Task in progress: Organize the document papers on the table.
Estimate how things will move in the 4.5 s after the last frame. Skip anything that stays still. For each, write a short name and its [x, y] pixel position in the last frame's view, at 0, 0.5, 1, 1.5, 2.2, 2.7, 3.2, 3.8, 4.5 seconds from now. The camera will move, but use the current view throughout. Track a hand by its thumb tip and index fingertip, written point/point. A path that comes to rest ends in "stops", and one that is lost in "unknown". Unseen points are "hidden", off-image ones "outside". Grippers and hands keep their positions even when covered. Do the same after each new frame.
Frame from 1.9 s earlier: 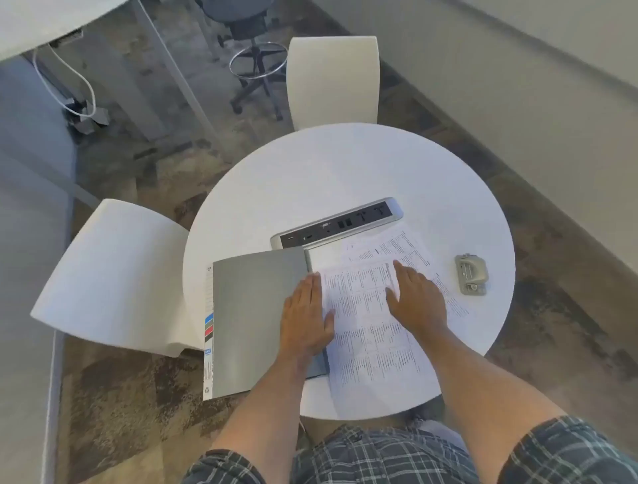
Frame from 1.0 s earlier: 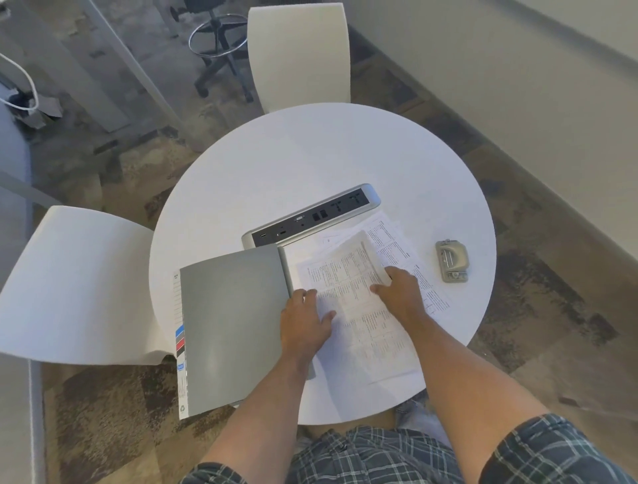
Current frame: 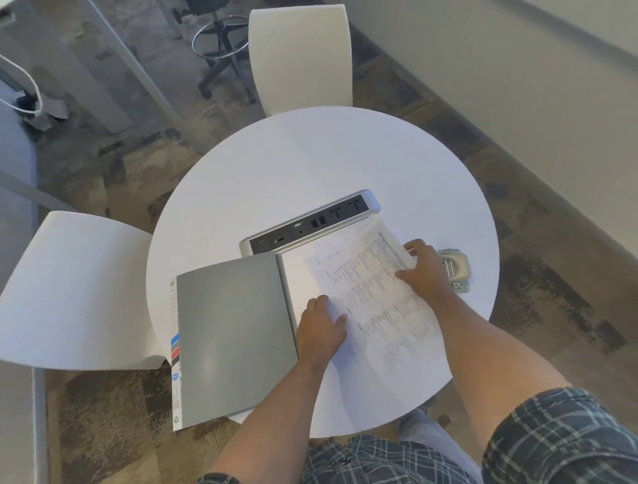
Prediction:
stack of printed papers: [379, 296] [364, 284] [369, 285] [354, 252] [335, 269] [335, 254] [345, 256] [344, 294] [348, 301]
left hand: [343, 312]/[328, 299] [338, 318]/[328, 306] [338, 321]/[329, 307] [327, 275]/[306, 254] [318, 300]/[310, 278] [313, 278]/[303, 253] [326, 282]/[318, 260] [324, 303]/[318, 290] [322, 318]/[315, 307]
right hand: [401, 273]/[407, 250] [382, 276]/[410, 266] [380, 271]/[394, 269] [376, 255]/[376, 244] [363, 282]/[363, 265] [364, 257]/[366, 244] [366, 275]/[369, 257] [372, 282]/[371, 274] [382, 298]/[386, 280]

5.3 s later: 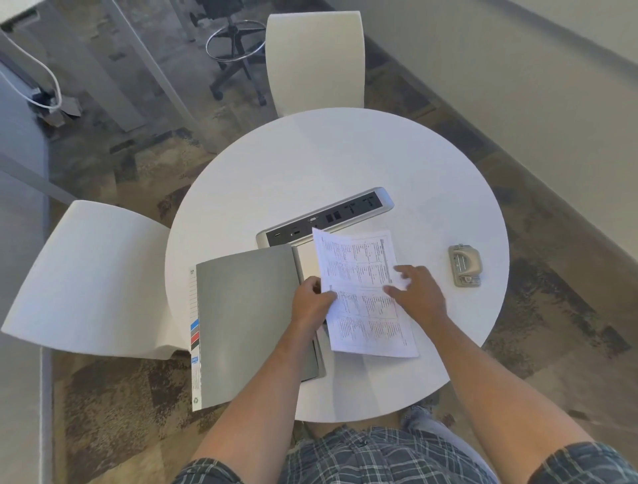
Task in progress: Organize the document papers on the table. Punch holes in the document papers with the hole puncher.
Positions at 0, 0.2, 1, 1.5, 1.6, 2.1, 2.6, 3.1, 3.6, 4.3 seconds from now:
stack of printed papers: [364, 292] [369, 277] [376, 294] [378, 294] [375, 290] [364, 287] [364, 286] [364, 286] [362, 282] [372, 282]
gray metal hole puncher: [466, 265] [466, 265] [466, 265] [449, 266] [435, 269] [418, 272] stops
left hand: [334, 296]/[331, 292] [367, 271]/[367, 271] [336, 300]/[331, 300] [334, 301]/[332, 301] [332, 298]/[329, 298] [321, 295]/[319, 295] [321, 294]/[318, 295] [322, 294]/[320, 294] [320, 293]/[319, 294] [332, 291]/[330, 291]
right hand: [383, 287]/[394, 271] [353, 258]/[351, 264] [419, 275]/[420, 274] [454, 262]/[451, 270] [441, 263]/[438, 272] [424, 260]/[423, 261] [422, 261]/[419, 266] [424, 262]/[419, 268] [424, 263]/[420, 270] [428, 263]/[424, 275]

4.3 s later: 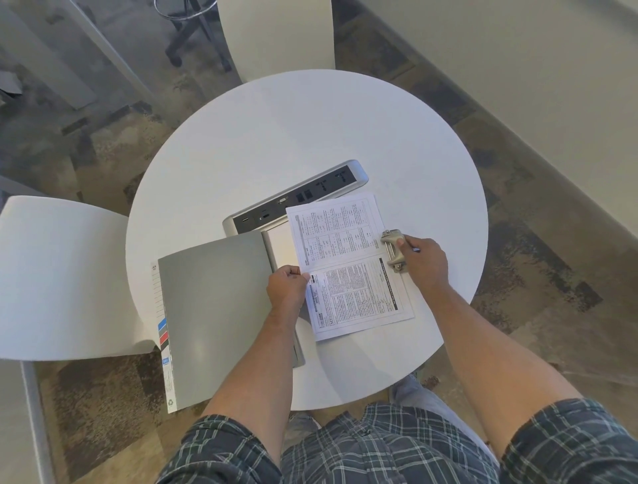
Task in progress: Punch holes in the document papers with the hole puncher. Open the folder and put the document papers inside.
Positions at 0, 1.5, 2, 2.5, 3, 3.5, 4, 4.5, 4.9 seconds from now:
stack of printed papers: [348, 263] [352, 264] [352, 259] [354, 264] [354, 270] [351, 270] [353, 271] [368, 271] [367, 276]
gray metal hole puncher: [396, 250] [395, 253] [396, 252] [396, 252] [396, 253] [413, 247] [443, 242] stops
left hand: [307, 276]/[304, 277] [311, 276]/[303, 274] [312, 276]/[303, 274] [311, 277]/[304, 274] [309, 280]/[304, 276] [306, 278]/[302, 274] [308, 279]/[304, 275] [321, 268]/[318, 271] [211, 296]/[165, 295]
right hand: [404, 241]/[401, 254] [396, 247]/[418, 247] [394, 245]/[424, 246] [398, 243]/[426, 249] [397, 244]/[415, 247] [420, 246]/[426, 250] [452, 242]/[465, 237] [371, 283]/[367, 265] [297, 300]/[299, 283]

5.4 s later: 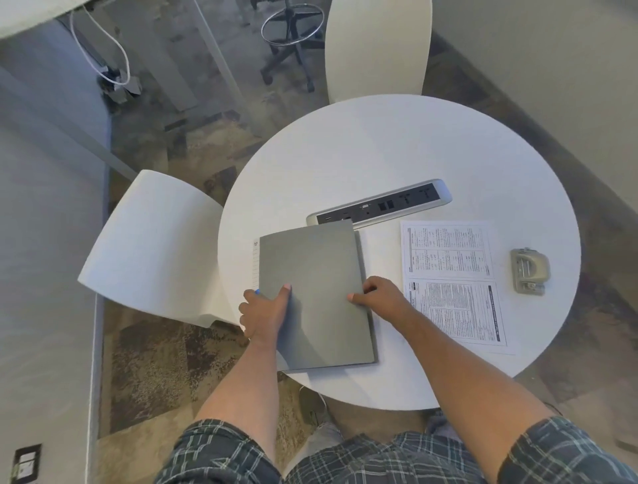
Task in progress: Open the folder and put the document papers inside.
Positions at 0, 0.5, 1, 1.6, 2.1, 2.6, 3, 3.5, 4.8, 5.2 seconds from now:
stack of printed papers: [454, 281] [454, 281] [454, 281] [454, 281] [454, 281] [454, 281] [454, 281] [467, 276] [407, 268] [386, 293]
gray ring binder folder: [313, 296] [347, 285] [346, 302] [322, 307] [323, 309] [321, 309] [320, 310] [324, 307] [323, 312] [318, 310]
left hand: [288, 286]/[257, 295] [302, 273]/[295, 292] [277, 245]/[299, 278] [224, 241]/[223, 243] [247, 291]/[246, 268] [327, 329]/[323, 289] [329, 323]/[329, 318] [340, 321]/[330, 321] [335, 322]/[334, 320] [340, 323]/[332, 320]
right hand: [349, 298]/[366, 297] [386, 247]/[387, 271] [303, 305]/[317, 280] [298, 325]/[332, 275] [330, 310]/[338, 276] [339, 308]/[335, 273] [354, 298]/[350, 275] [458, 291]/[507, 304] [443, 257]/[448, 251] [406, 302]/[428, 271]

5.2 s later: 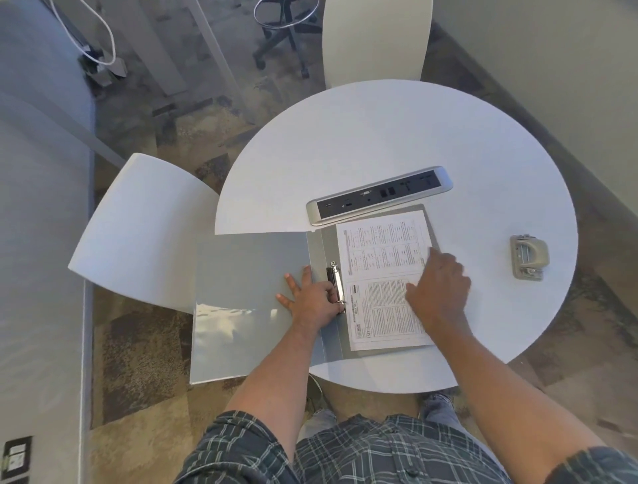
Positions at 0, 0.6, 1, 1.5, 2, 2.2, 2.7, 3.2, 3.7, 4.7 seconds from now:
stack of printed papers: [389, 278] [391, 279] [391, 279] [389, 281] [390, 283] [391, 282] [392, 281] [393, 258] [368, 256] [342, 245]
left hand: [342, 309]/[334, 306] [342, 315]/[339, 308] [342, 318]/[336, 311] [347, 314]/[331, 309] [347, 314]/[331, 310] [348, 315]/[332, 309] [347, 315]/[333, 309] [366, 288]/[339, 268] [341, 246]/[336, 234] [329, 240]/[324, 230]
right hand: [409, 287]/[431, 256] [347, 313]/[342, 302] [360, 317]/[347, 309] [393, 291]/[436, 281] [399, 292]/[446, 280] [402, 288]/[440, 283] [399, 278]/[425, 280] [418, 262]/[419, 246] [392, 256]/[390, 243] [348, 251]/[357, 229]

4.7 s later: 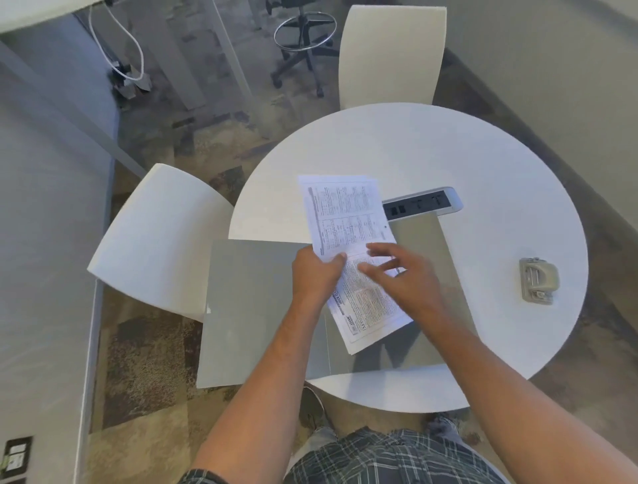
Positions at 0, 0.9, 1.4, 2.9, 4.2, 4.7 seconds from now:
stack of printed papers: [354, 259] [393, 292] [395, 300] [400, 297] stops
left hand: [341, 254]/[337, 244] [343, 282]/[343, 281] [348, 278]/[344, 281] [356, 308]/[351, 304] [345, 319]/[346, 321] [348, 322]/[347, 321]
right hand: [360, 265]/[369, 245] [414, 291]/[407, 278] [420, 300]/[422, 293] [424, 299]/[436, 291] [368, 325]/[361, 306] [360, 340]/[356, 306]

